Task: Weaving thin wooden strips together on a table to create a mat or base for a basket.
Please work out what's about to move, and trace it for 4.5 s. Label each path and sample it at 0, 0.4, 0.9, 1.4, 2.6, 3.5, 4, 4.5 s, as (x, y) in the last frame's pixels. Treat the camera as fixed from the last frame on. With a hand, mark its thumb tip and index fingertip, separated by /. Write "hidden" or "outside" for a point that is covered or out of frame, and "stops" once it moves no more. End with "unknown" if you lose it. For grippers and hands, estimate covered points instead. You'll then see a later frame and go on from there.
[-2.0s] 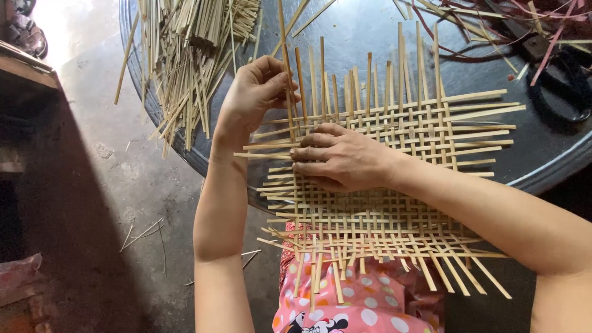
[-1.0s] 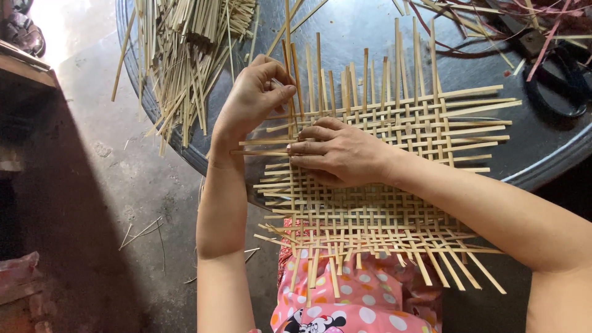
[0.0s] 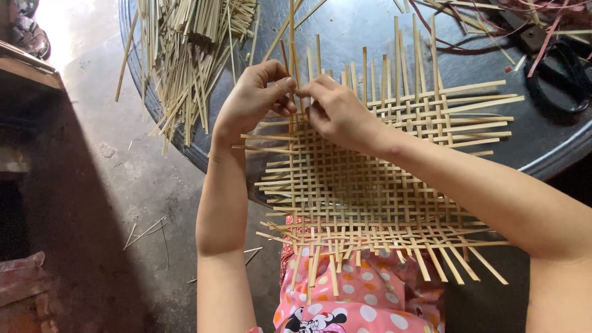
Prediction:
long bamboo strip: (292, 93) (292, 92) (293, 88) (294, 89) (295, 81) (292, 108) stops
left hand: (297, 80)/(289, 88) (296, 82)/(291, 88) (294, 84)/(295, 90) (293, 84)/(294, 91) (296, 90)/(293, 94) (267, 185)/(268, 185) (283, 197)/(276, 198) (285, 193)/(279, 196)
right hand: (310, 110)/(297, 96) (299, 86)/(296, 76) (300, 54)/(307, 44) (300, 68)/(306, 70) (289, 58)/(292, 52) (308, 56)/(314, 31) (298, 64)/(302, 43) (286, 78)/(286, 56)

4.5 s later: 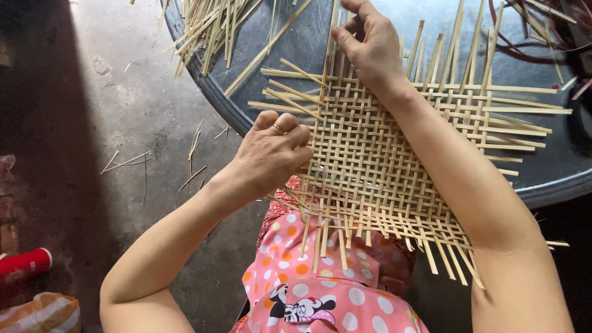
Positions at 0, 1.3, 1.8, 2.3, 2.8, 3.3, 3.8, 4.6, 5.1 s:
woven bamboo mat: (394, 157) (396, 156) (399, 155) (397, 153) (398, 153) (404, 155) stops
long bamboo strip: (326, 70) (325, 78) (325, 78) (325, 78) (325, 78) (325, 78) (329, 67) (335, 62) (343, 54)
left hand: (304, 156)/(297, 158) (278, 205)/(283, 194) (303, 211)/(304, 192) (306, 212)/(309, 197) (303, 208)/(301, 205) (327, 42)/(323, 54) (316, 53)/(327, 56) (321, 52)/(333, 49) (328, 61)/(343, 54)
right hand: (333, 29)/(339, 2) (328, 182)/(300, 172) (329, 181)/(304, 173) (328, 182)/(305, 173) (333, 183)/(308, 187) (333, 194)/(314, 187) stops

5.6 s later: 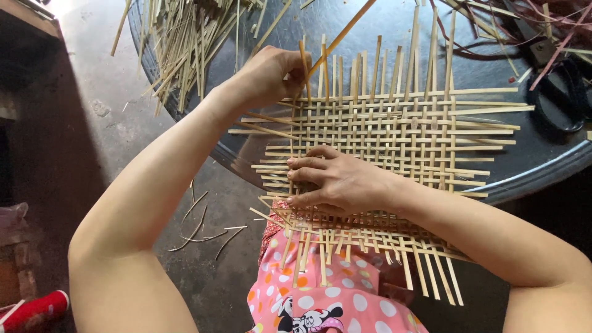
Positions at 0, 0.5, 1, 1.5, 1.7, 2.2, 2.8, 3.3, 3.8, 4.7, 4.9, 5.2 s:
long bamboo strip: (308, 76) (301, 95) (302, 66) (300, 64) (298, 65) (292, 65) (301, 67) (307, 66) (319, 70) (333, 79) (332, 81) (337, 84)
left hand: (287, 84)/(298, 86) (297, 91)/(298, 96) (292, 89)/(302, 76) (293, 90)/(298, 76) (288, 94)/(301, 70) (298, 102)/(292, 69) (297, 104)/(295, 76) (300, 103)/(299, 81) (296, 100)/(297, 85) (299, 103)/(303, 91) (297, 98)/(299, 90) (295, 99)/(297, 94)

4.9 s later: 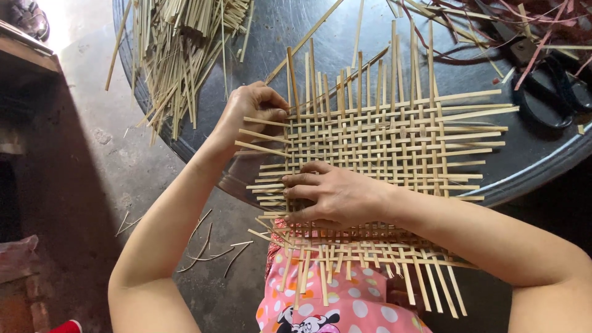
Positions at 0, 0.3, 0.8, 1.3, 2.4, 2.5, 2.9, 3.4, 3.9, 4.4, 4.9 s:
long bamboo strip: (319, 96) (324, 98) (319, 94) (320, 88) (286, 82) (285, 83) (280, 82) (274, 77) (279, 76) (278, 78) (273, 73)
left hand: (286, 115)/(288, 108) (284, 117)/(286, 112) (285, 114)/(289, 109) (281, 109)/(288, 104) (281, 109)/(284, 105) (280, 107)/(282, 103) (274, 104)/(272, 102) (286, 103)/(274, 102) (284, 94)/(284, 97) (279, 98)/(280, 100) (273, 100)/(274, 102)
right hand: (310, 221)/(285, 222) (310, 222)/(283, 221) (309, 220)/(281, 224) (309, 222)/(281, 223) (309, 222)/(280, 224) (309, 221)/(280, 225) (299, 221)/(280, 222) (301, 222)/(281, 221) (309, 221)/(278, 223) (303, 181)/(281, 185) (297, 77)/(296, 75)

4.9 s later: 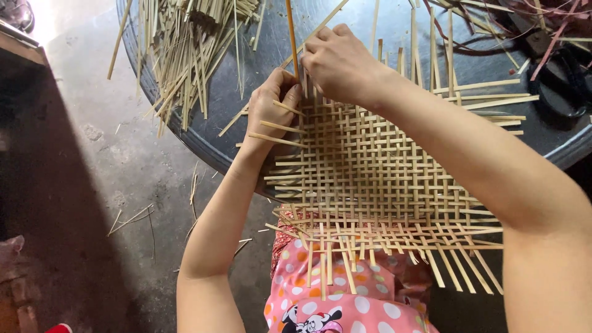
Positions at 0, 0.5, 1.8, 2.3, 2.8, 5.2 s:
woven bamboo mat: (384, 172) (383, 169) (385, 170) (384, 172) (384, 172) (372, 153)
long bamboo strip: (295, 61) (293, 56) (293, 56) (311, 69) (318, 66) (358, 69)
left hand: (294, 89)/(296, 91) (295, 88)/(295, 87) (295, 91)/(296, 90) (300, 94)/(307, 83) (301, 95)/(307, 89) (277, 104)/(284, 89)
right hand: (316, 67)/(314, 65) (314, 56)/(309, 51) (304, 39)/(293, 35) (311, 52)/(285, 38) (313, 60)/(313, 45) (420, 38)/(437, 44)

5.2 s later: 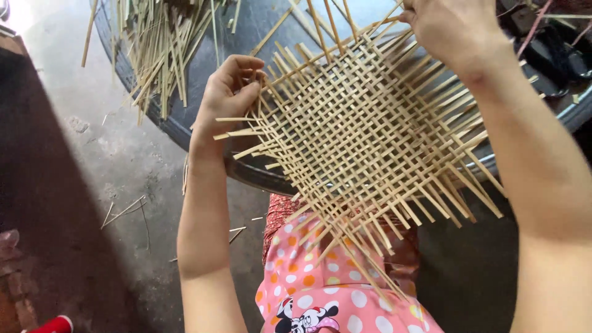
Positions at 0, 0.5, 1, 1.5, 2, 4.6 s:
woven bamboo mat: (356, 134) (363, 132) (332, 141) (331, 121) (337, 132) (338, 122)
long bamboo strip: (338, 46) (360, 45) (394, 42) (464, 38) (464, 38) hidden
left hand: (256, 85)/(262, 68) (256, 88)/(260, 64) (222, 35)/(227, 7) (217, 105)/(243, 71) (253, 113)/(251, 75) (225, 109)/(231, 93)

